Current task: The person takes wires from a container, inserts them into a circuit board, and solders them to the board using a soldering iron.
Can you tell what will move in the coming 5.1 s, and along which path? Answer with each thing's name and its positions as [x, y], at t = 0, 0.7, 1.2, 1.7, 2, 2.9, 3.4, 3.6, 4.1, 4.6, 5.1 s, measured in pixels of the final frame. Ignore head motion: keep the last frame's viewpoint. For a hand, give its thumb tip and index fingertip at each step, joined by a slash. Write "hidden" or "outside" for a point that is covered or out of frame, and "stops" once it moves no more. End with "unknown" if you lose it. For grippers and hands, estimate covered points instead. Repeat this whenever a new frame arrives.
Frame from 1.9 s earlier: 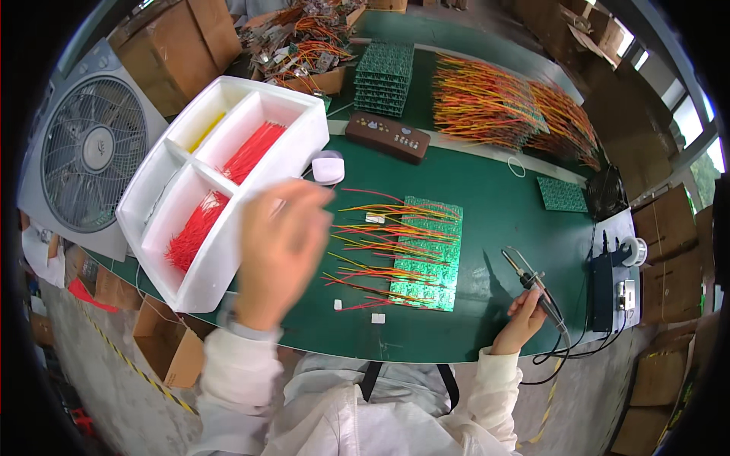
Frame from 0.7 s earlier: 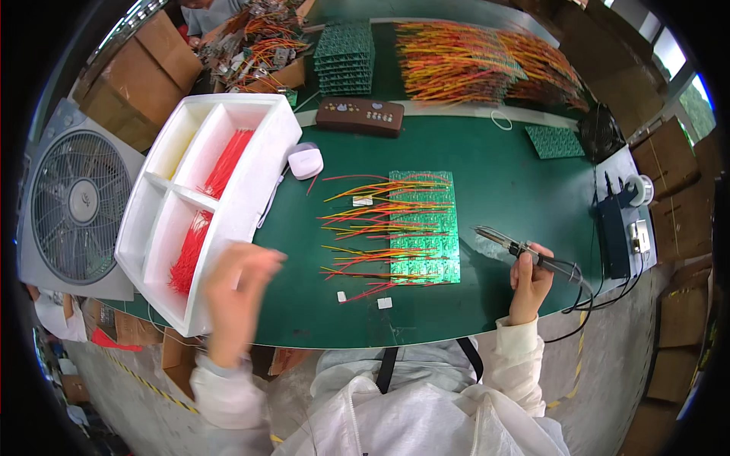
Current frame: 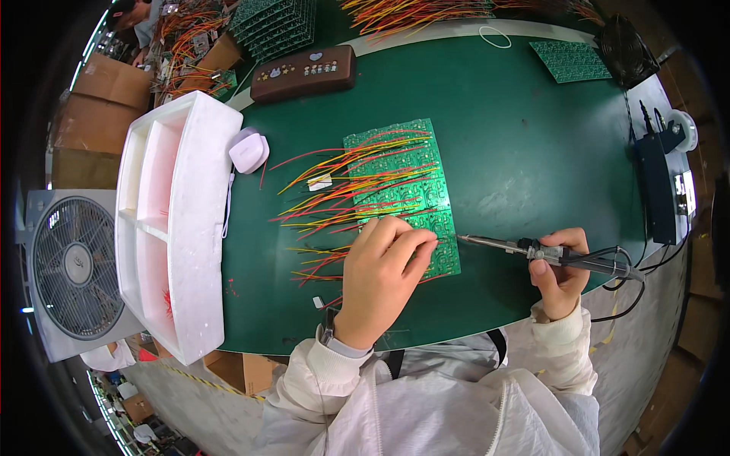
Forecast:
right hand: [530, 265]/[544, 242] [527, 263]/[540, 239] [526, 262]/[540, 238] [527, 261]/[540, 237] [526, 261]/[539, 237] [524, 257]/[534, 232] [522, 258]/[533, 233] [525, 256]/[534, 231] stops

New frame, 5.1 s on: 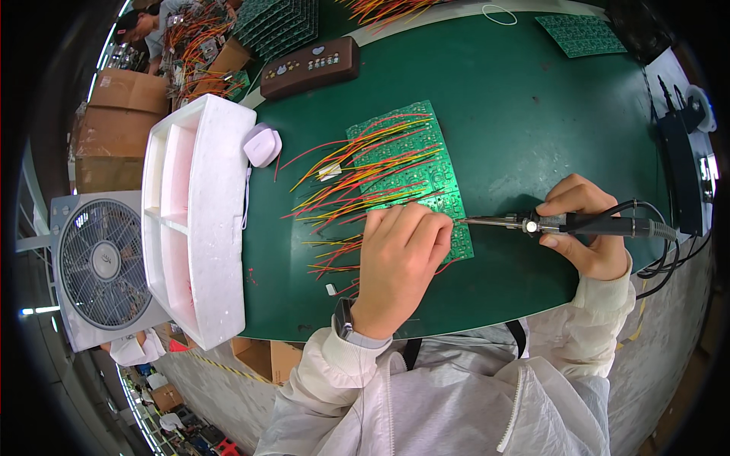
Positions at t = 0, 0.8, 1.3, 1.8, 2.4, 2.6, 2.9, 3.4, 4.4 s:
soldering iron: [559, 225] [576, 206] [568, 192] [566, 183] [583, 152] [593, 145] [606, 180] [596, 195] [574, 228]
green circuit board with wires: [409, 186] [409, 186] [411, 187] [434, 173] stops
left hand: [440, 231]/[444, 226] [439, 230]/[443, 225] [437, 228]/[439, 223] [414, 219]/[415, 203] [422, 199]/[420, 191] [426, 177]/[423, 167] [181, 205]/[169, 190] [176, 244]/[177, 240] [443, 243]/[448, 239]
right hand: [541, 245]/[547, 212] [575, 228]/[579, 187] [572, 203]/[572, 177] [570, 195]/[574, 169] [578, 154]/[583, 138] [586, 149]/[593, 130] [609, 192]/[610, 170] [602, 205]/[596, 176] [578, 240]/[575, 212]

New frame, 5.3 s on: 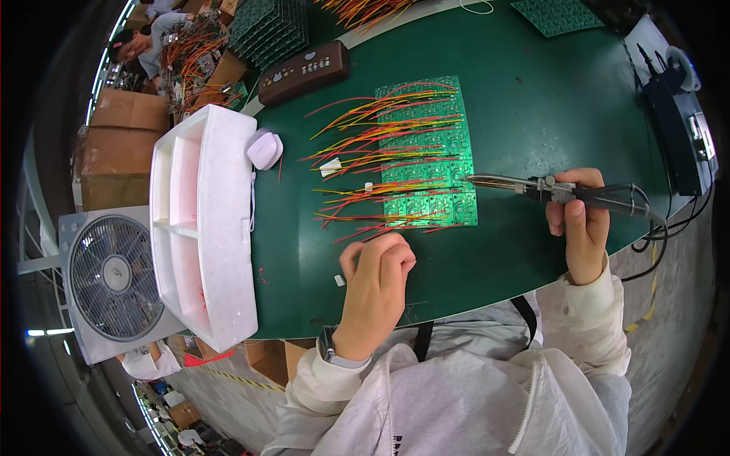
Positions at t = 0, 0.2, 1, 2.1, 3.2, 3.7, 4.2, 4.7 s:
soldering iron: [561, 192] [557, 189] [572, 224] [560, 232] [556, 244] [557, 246] [556, 244] [581, 231]
thin black wire: [374, 233] [370, 221] [380, 218] stops
left hand: [409, 261]/[409, 251] [420, 234]/[422, 223] [447, 225]/[447, 217] [446, 229]/[448, 220] [452, 228]/[454, 219] stops
right hand: [571, 203]/[560, 179] [556, 201]/[556, 175] [569, 238]/[574, 208] [550, 245]/[561, 217] [542, 252]/[559, 231] [543, 254]/[562, 231] [542, 252]/[559, 231] [588, 240]/[590, 217]

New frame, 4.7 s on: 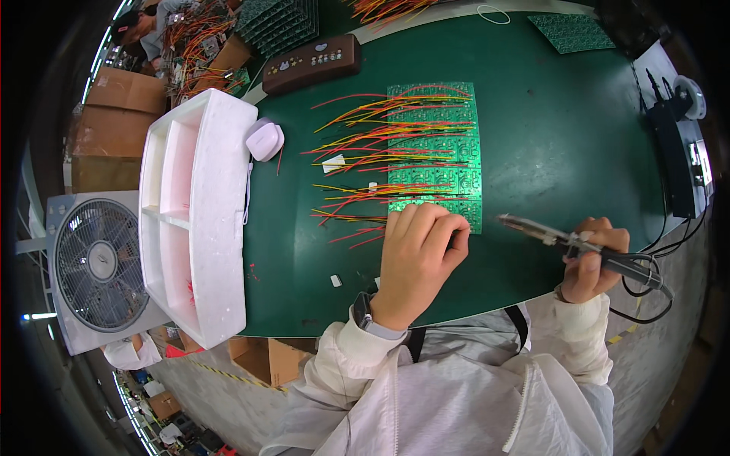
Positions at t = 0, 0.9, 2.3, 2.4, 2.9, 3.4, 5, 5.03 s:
soldering iron: [582, 246] [563, 243] [561, 250] stops
right hand: [588, 256]/[590, 233] [558, 247]/[568, 233] [554, 256]/[567, 238] [555, 257]/[567, 239] [552, 260]/[567, 242] [554, 258]/[566, 237] [562, 277]/[576, 236] [562, 279]/[576, 238]

